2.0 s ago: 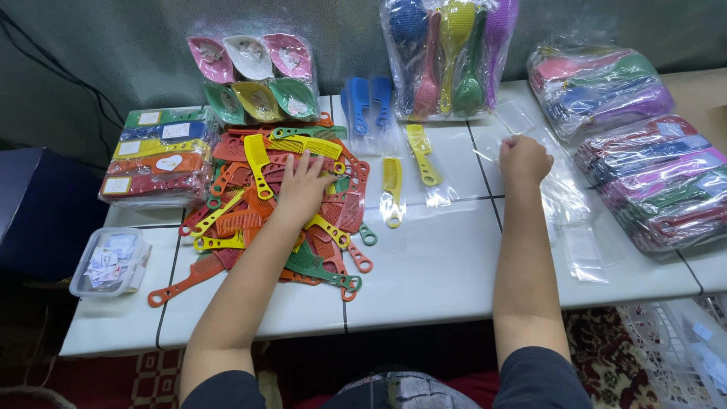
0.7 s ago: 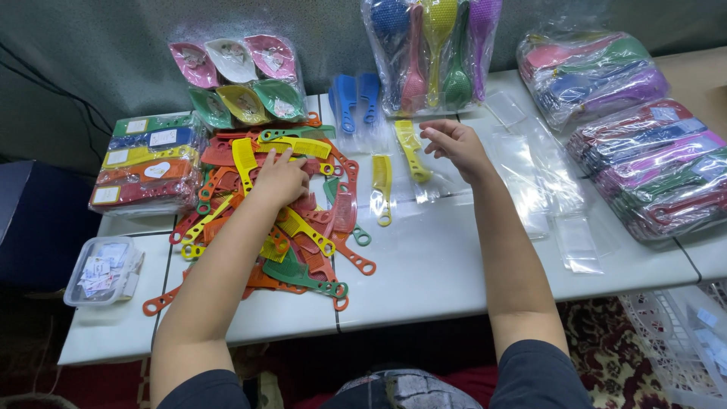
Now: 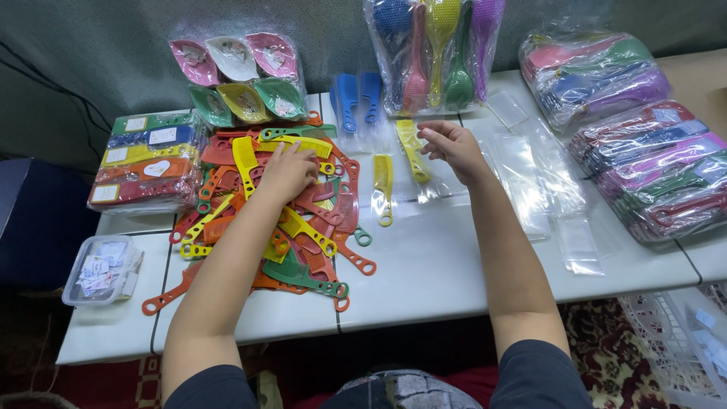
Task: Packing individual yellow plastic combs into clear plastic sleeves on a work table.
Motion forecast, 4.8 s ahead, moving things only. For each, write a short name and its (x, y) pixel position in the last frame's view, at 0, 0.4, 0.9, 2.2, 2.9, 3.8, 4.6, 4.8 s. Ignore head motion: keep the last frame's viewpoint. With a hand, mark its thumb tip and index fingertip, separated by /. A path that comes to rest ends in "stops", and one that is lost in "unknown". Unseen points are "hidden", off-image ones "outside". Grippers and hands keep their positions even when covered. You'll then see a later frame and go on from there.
yellow plastic comb: hidden (313, 181) (313, 190) (352, 165) (324, 143) (318, 152) (355, 207) (354, 197)
clear plastic sleeve: (429, 165) (430, 165) (431, 166) (437, 159) (418, 148) (372, 172) (395, 159) (396, 158)
left hand: (314, 183)/(315, 179) (299, 191)/(321, 179) (309, 174)/(316, 177) (325, 184)/(335, 184) (365, 193)/(355, 172) (357, 193)/(350, 180) (336, 197)/(355, 179) (347, 205)/(353, 173)
right hand: (423, 130)/(420, 125) (425, 129)/(421, 124) (426, 130)/(422, 125) (447, 117)/(442, 112) (434, 121)/(430, 117) (359, 183)/(356, 176) (374, 163)/(374, 153) (375, 162)/(376, 154)

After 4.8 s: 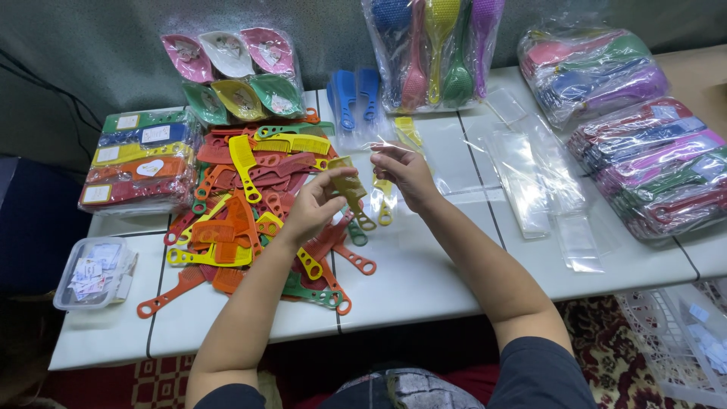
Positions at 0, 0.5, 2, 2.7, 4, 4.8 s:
yellow plastic comb: (350, 192) (344, 199) (344, 194) (347, 185) (373, 154) (398, 161)
left hand: (343, 201)/(349, 168) (351, 196)/(336, 159) (355, 192)/(344, 166) (353, 192)/(346, 167) (331, 175)/(333, 165) (327, 171)/(337, 163)
right hand: (371, 157)/(372, 149) (365, 160)/(367, 153) (366, 166)/(366, 153) (368, 166)/(367, 153) (370, 160)/(373, 154) (358, 183)/(367, 143)

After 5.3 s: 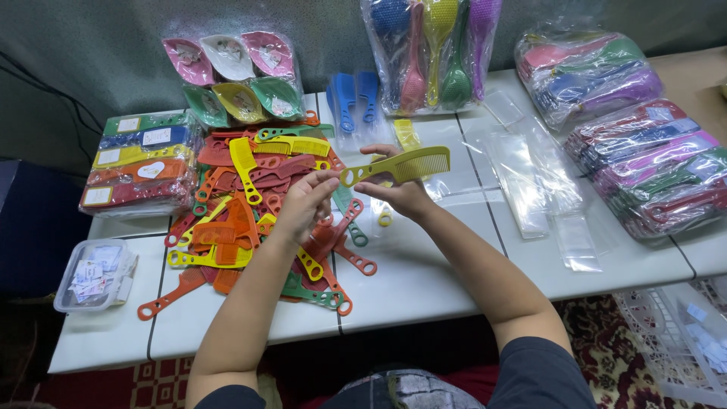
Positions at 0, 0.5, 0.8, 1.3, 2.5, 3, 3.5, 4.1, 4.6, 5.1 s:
yellow plastic comb: (398, 167) (381, 153) (404, 142) (431, 128) (382, 187) stops
clear plastic sleeve: (398, 167) (381, 153) (404, 142) (429, 132) (390, 190) stops
yellow plastic comb: (206, 219) (206, 219) (206, 219) (206, 219) (206, 219) hidden hidden (234, 180) stops
clear plastic sleeve: hidden hidden hidden hidden hidden (498, 135) (454, 134) (454, 135) (456, 134) (459, 127)
yellow plastic comb: (243, 168) (243, 168) (243, 168) (243, 168) (243, 168) (243, 168) (250, 156) (257, 156) stops
left hand: (336, 181)/(339, 172) (321, 172)/(325, 168) (337, 185)/(347, 170) (312, 168)/(325, 161) (247, 149)/(244, 139) (229, 166)/(211, 157) (230, 153)/(229, 160) (245, 188)/(230, 173) (246, 184)/(237, 173) (251, 185)/(241, 174)
right hand: (354, 189)/(362, 150) (389, 145)/(393, 129) (397, 139)/(397, 127) (413, 133)/(408, 128) (440, 144)/(442, 130) (492, 141)/(501, 132) (451, 133)/(456, 124) (448, 133)/(455, 126) (447, 130)/(457, 124) (451, 125)/(460, 121)

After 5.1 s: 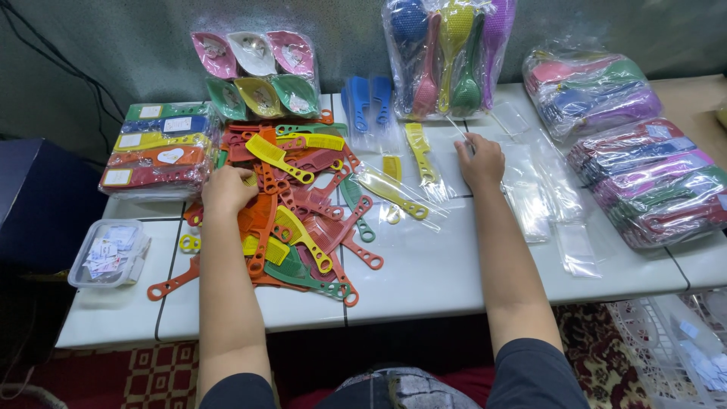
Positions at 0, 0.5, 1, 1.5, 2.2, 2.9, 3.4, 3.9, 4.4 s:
yellow plastic comb: (249, 178) (247, 178) (248, 176) (239, 163) (240, 136) (234, 139) (237, 147) (282, 165) (330, 194)
clear plastic sleeve: (466, 142) (466, 142) (468, 140) (470, 128) (472, 148) (490, 142) (498, 131) (446, 149) (434, 154)
left hand: (260, 187)/(250, 175) (254, 182)/(252, 175) (255, 188)/(242, 175) (235, 169)/(234, 167) (231, 140)/(232, 129) (224, 144)/(228, 135) (244, 151)/(230, 142) (298, 164)/(301, 150) (351, 179)/(353, 174)
right hand: (458, 140)/(467, 137) (460, 139)/(467, 136) (460, 137)/(467, 136) (466, 128)/(472, 124) (496, 117)/(472, 119) (523, 116)/(500, 132) (527, 126)/(516, 129) (458, 128)/(461, 128) (440, 133)/(445, 138)

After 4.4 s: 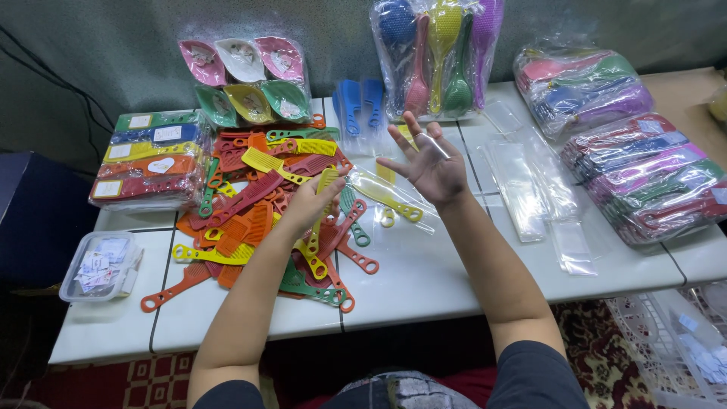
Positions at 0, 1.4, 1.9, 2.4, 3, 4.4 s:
yellow plastic comb: (323, 195) (331, 197) (334, 196) (332, 202) (337, 208) (338, 209)
clear plastic sleeve: (426, 153) (396, 168) (378, 183) (389, 168) (393, 168) (388, 174)
left hand: (344, 180)/(346, 175) (353, 192)/(349, 175) (357, 193)/(354, 174) (347, 184)/(349, 174) (352, 188)/(358, 181) (346, 190)/(346, 182)
right hand: (431, 132)/(436, 137) (378, 173)/(370, 161) (365, 189)/(360, 175) (388, 154)/(382, 149) (386, 155)/(382, 152) (371, 165)/(368, 162)

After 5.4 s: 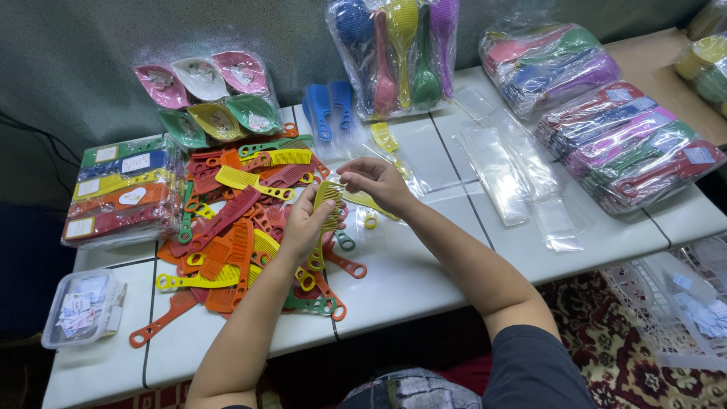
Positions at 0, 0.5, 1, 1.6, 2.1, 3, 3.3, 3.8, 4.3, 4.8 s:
yellow plastic comb: (326, 208) (329, 205) (342, 175) (345, 177) (334, 180) (360, 168) (379, 173) (380, 176) (366, 171) (379, 138)
clear plastic sleeve: (369, 170) (369, 168) (374, 153) (368, 164) (352, 174) (362, 170) (376, 173) (376, 178) (366, 174) (377, 140)
left hand: (332, 200)/(334, 193) (336, 202)/(339, 194) (329, 199)/(331, 185) (324, 196)/(328, 184) (313, 187)/(300, 169) (294, 178)/(301, 173) (311, 184)/(319, 176) (317, 189)/(321, 177) (306, 183)/(310, 177) (325, 194)/(329, 172)
right hand: (343, 175)/(339, 169) (339, 182)/(335, 172) (359, 156)/(359, 146) (342, 182)/(344, 175) (333, 201)/(332, 160) (339, 193)/(345, 154) (336, 196)/(343, 157) (333, 195)/(340, 159) (337, 194)/(337, 156) (374, 137)/(375, 136)

